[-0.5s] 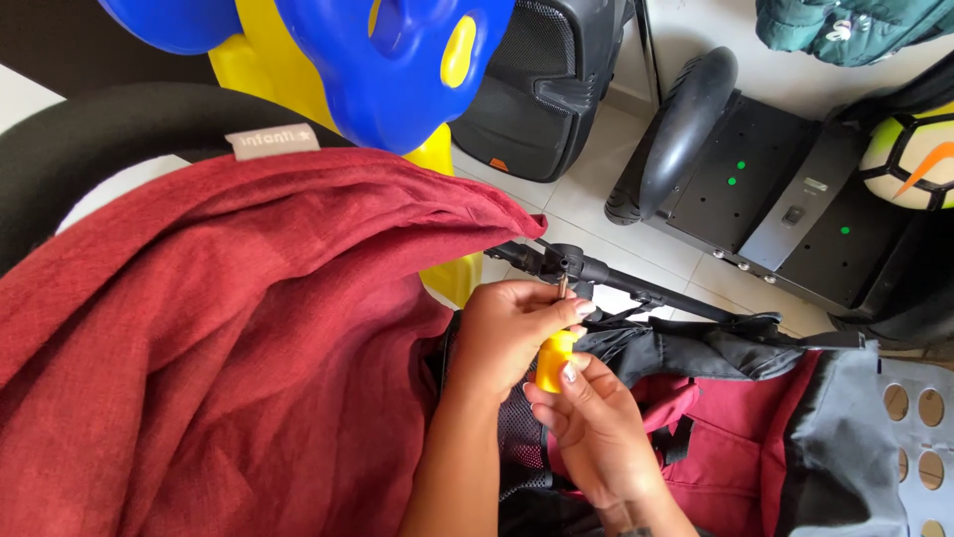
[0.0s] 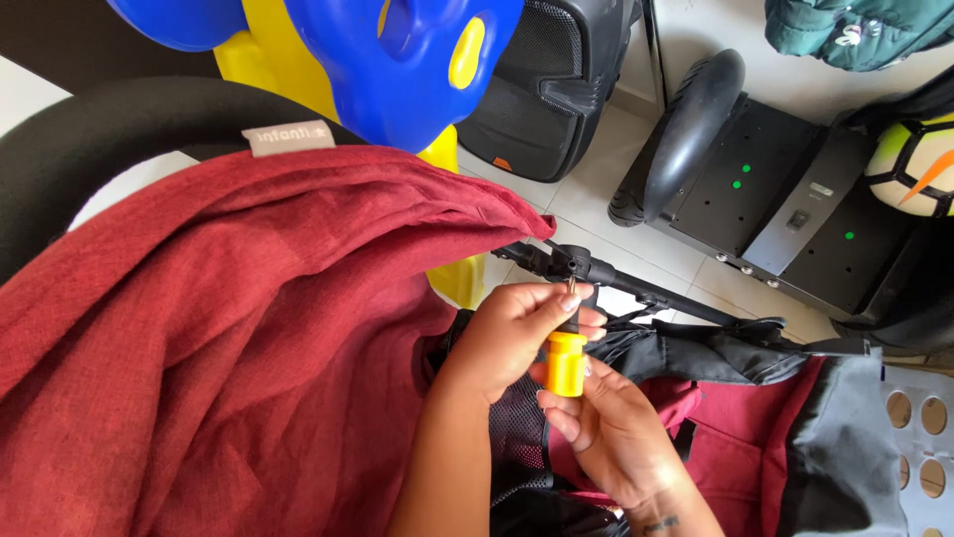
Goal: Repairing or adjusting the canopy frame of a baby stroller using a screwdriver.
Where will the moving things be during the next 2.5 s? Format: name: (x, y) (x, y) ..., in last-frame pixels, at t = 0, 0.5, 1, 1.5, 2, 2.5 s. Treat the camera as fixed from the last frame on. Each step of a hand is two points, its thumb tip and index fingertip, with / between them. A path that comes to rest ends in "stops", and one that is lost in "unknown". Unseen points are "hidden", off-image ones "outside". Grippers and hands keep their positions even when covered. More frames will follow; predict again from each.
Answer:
left hand: (571, 292)/(592, 297) (573, 297)/(585, 298) (588, 308)/(583, 308) (580, 302)/(578, 299) (580, 301)/(585, 300) (580, 310)/(583, 300)

